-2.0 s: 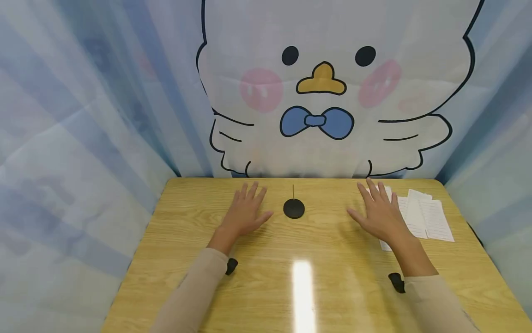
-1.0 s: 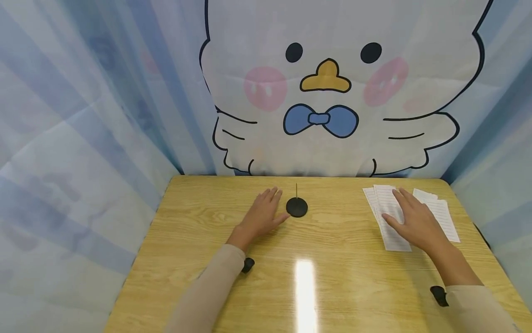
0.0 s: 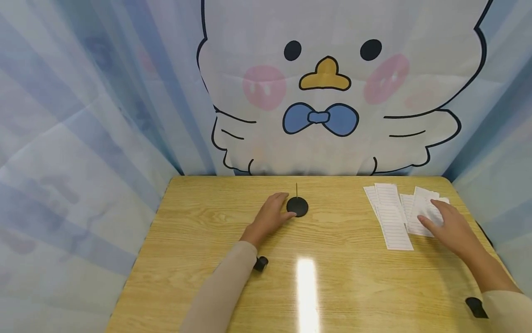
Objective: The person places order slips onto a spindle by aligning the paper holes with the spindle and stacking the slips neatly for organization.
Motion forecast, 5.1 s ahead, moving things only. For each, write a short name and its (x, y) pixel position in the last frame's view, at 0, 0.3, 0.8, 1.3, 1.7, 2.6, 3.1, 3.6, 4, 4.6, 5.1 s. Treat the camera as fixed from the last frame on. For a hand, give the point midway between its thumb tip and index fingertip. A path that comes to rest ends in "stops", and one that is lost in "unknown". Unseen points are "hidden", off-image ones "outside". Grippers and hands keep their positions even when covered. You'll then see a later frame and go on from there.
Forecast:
white lined order slip: (436, 213) (436, 213) (436, 213) (436, 213) (444, 216) (446, 216) (446, 213) (445, 204) (436, 196) (415, 190) (395, 186)
right hand: (425, 206) (435, 207) (450, 214) (454, 224) (455, 230) (455, 228) (459, 223) (454, 213) (442, 206) (422, 197) (402, 193)

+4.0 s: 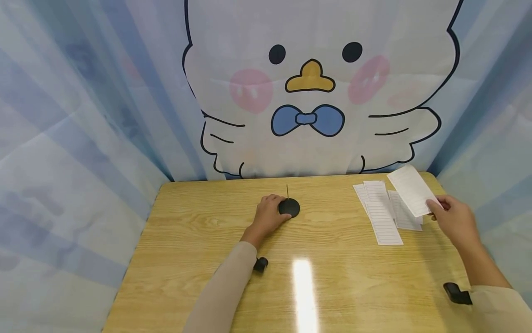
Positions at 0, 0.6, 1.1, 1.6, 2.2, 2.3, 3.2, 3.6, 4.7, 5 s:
white lined order slip: (413, 191) (393, 186) (373, 182) (353, 182) (329, 183) (326, 183) (314, 186) (312, 187) stops
right hand: (427, 200) (408, 193) (388, 189) (370, 187) (347, 187) (343, 188) (329, 189) stops

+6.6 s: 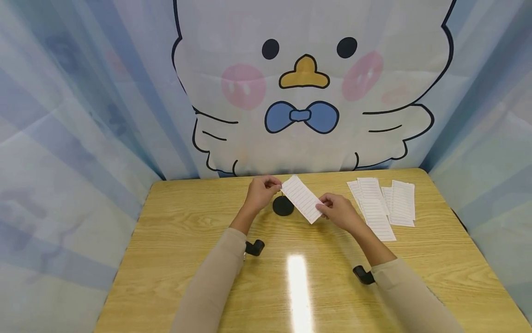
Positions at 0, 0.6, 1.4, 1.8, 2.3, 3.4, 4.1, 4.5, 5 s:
white lined order slip: (303, 199) (301, 206) (300, 215) stops
left hand: (282, 186) (283, 191) (284, 198) (284, 198) (282, 197) (282, 202) stops
right hand: (318, 205) (316, 213) (315, 224) (315, 227) (321, 224) (368, 201) (401, 195) (411, 198) (413, 204)

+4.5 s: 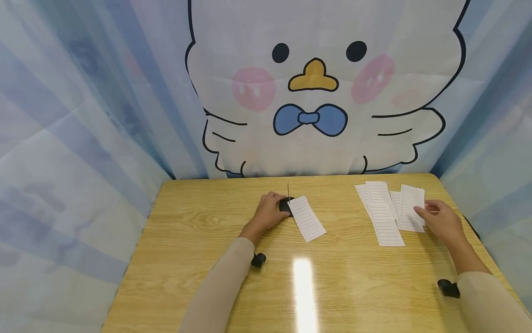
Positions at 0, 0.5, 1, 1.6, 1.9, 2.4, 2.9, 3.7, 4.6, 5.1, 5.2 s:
white lined order slip: (412, 204) (412, 204) (414, 205) (416, 204) (415, 204) (417, 202) (417, 196) (406, 186) (372, 179) (348, 182) (343, 184)
left hand: (290, 203) (289, 203) (290, 204) (290, 204) (290, 204) (290, 204) (290, 204) (287, 197) (296, 171) (307, 167) (307, 166)
right hand: (421, 203) (423, 209) (422, 212) (425, 213) (425, 213) (428, 212) (433, 204) (420, 193) (386, 183) (363, 186) (359, 187)

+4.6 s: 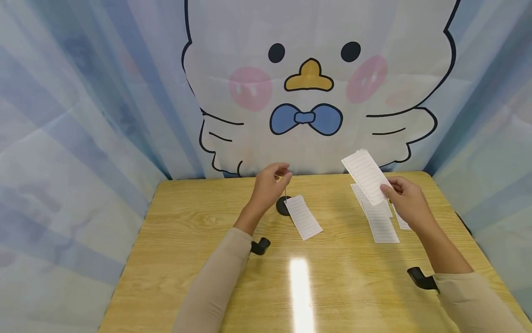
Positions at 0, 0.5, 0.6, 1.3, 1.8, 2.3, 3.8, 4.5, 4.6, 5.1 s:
white lined order slip: (367, 177) (343, 181) (339, 182) (321, 184) (315, 185) (309, 187) (306, 193) (304, 195) stops
left hand: (293, 170) (304, 166) (303, 165) (298, 169) (292, 170) (288, 174) (287, 179) stops
right hand: (381, 182) (358, 184) (354, 185) (335, 187) (330, 187) (325, 190) (321, 197) (317, 200) stops

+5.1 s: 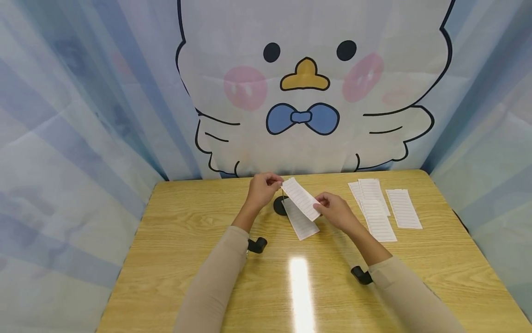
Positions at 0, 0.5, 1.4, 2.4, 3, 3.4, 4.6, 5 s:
white lined order slip: (302, 199) (300, 204) (300, 214) stops
left hand: (283, 182) (284, 186) (285, 195) (285, 197) (284, 198) (283, 201) stops
right hand: (315, 202) (316, 211) (313, 223) (317, 224) (339, 215) (359, 209) (403, 204) (412, 208)

